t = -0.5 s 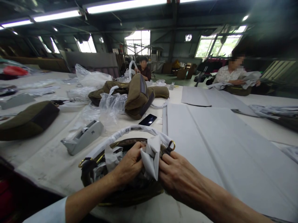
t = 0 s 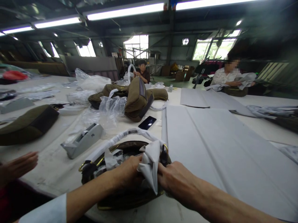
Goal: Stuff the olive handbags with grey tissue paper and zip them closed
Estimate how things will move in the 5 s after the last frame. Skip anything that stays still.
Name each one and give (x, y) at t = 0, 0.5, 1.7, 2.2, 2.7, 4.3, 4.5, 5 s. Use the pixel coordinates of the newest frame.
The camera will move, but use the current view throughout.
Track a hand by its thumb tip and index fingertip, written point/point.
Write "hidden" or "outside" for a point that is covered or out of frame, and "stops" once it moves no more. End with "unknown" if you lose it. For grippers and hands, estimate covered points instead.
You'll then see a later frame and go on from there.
olive handbag with white-wrapped handle: (125, 175) (128, 176) (131, 181) (127, 181) (132, 181) (128, 195) (127, 190) (125, 186)
crumpled grey tissue paper: (150, 164) (154, 163) (152, 167) (137, 180) (142, 172) (120, 174) (122, 176) (150, 177)
left hand: (146, 175)/(151, 175) (151, 179)/(156, 178) (163, 194)/(161, 193) (122, 192)/(123, 179) (126, 181)/(124, 173) (115, 193)/(109, 202) (113, 187)/(107, 194) (148, 198)/(147, 198)
right hand: (165, 177)/(160, 181) (162, 185)/(163, 188) (166, 200)/(166, 205) (158, 184)/(152, 176) unknown

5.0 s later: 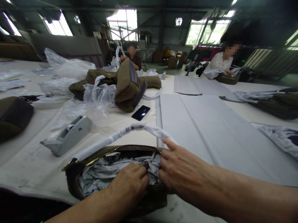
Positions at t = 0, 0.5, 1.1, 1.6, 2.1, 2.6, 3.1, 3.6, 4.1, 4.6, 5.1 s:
olive handbag with white-wrapped handle: (120, 180) (124, 182) (126, 181) (130, 176) (132, 175) (132, 175) (132, 173) (132, 168) (131, 168) (128, 181) (125, 184)
crumpled grey tissue paper: (147, 166) (144, 163) (151, 160) hidden hidden hidden hidden hidden hidden hidden hidden
left hand: (146, 186)/(145, 186) (166, 192)/(162, 185) (153, 196)/(155, 181) (162, 185)/(161, 162) (161, 175)/(161, 166) (164, 151)/(162, 149) (166, 170)/(163, 167) (164, 164)/(162, 159) (161, 165)/(160, 154) (150, 180)/(147, 176) (171, 178)/(170, 167)
right hand: (163, 177)/(167, 180) (164, 189)/(167, 190) (170, 171)/(165, 169) (165, 176)/(161, 178) (175, 161)/(170, 151) (176, 161)/(174, 157) (177, 157)/(174, 152) (173, 155)/(170, 150) (178, 161)/(173, 156) (179, 175)/(172, 172) (177, 175)/(176, 172)

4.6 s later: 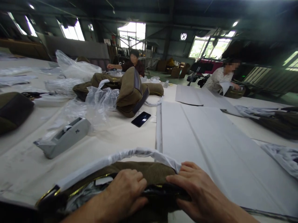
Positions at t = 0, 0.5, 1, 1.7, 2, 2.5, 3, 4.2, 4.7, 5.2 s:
olive handbag with white-wrapped handle: (121, 195) (118, 200) (116, 195) (121, 203) (125, 195) (128, 190) (123, 193) (117, 194) (124, 191) (125, 195)
left hand: (145, 196)/(142, 191) (168, 197)/(168, 183) (155, 185)/(156, 194) (134, 207)/(138, 193) (124, 196)/(127, 188) (125, 186)/(126, 185) (123, 185)/(126, 188) (146, 176)/(143, 184) (133, 178)/(134, 182) (117, 182)/(113, 194)
right hand: (178, 194)/(170, 189) (176, 194)/(174, 190) (174, 195)/(173, 185) (147, 187)/(147, 185) (144, 186)/(145, 186) (144, 191)/(144, 192) (151, 180)/(145, 172) (151, 180)/(154, 182) (151, 180)/(153, 178) (147, 178)/(146, 176)

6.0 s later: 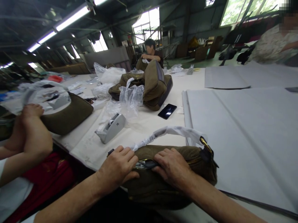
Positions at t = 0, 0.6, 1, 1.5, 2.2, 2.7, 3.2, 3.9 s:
olive handbag with white-wrapped handle: (163, 175) (170, 169) (172, 164) (164, 165) (165, 164) (167, 170) (166, 169) (169, 169)
left hand: (138, 173)/(136, 164) (123, 174)/(129, 143) (121, 176)/(134, 153) (132, 162)/(133, 159) (132, 180)/(135, 151) (135, 171)/(135, 157) (134, 164)/(134, 157) (154, 167)/(155, 163)
right hand: (154, 166)/(157, 165) (140, 171)/(137, 163) (128, 183)/(131, 161) (155, 163)/(148, 153) (138, 177)/(138, 149) (151, 182)/(145, 149) (164, 158)/(164, 162) (165, 158)/(164, 160)

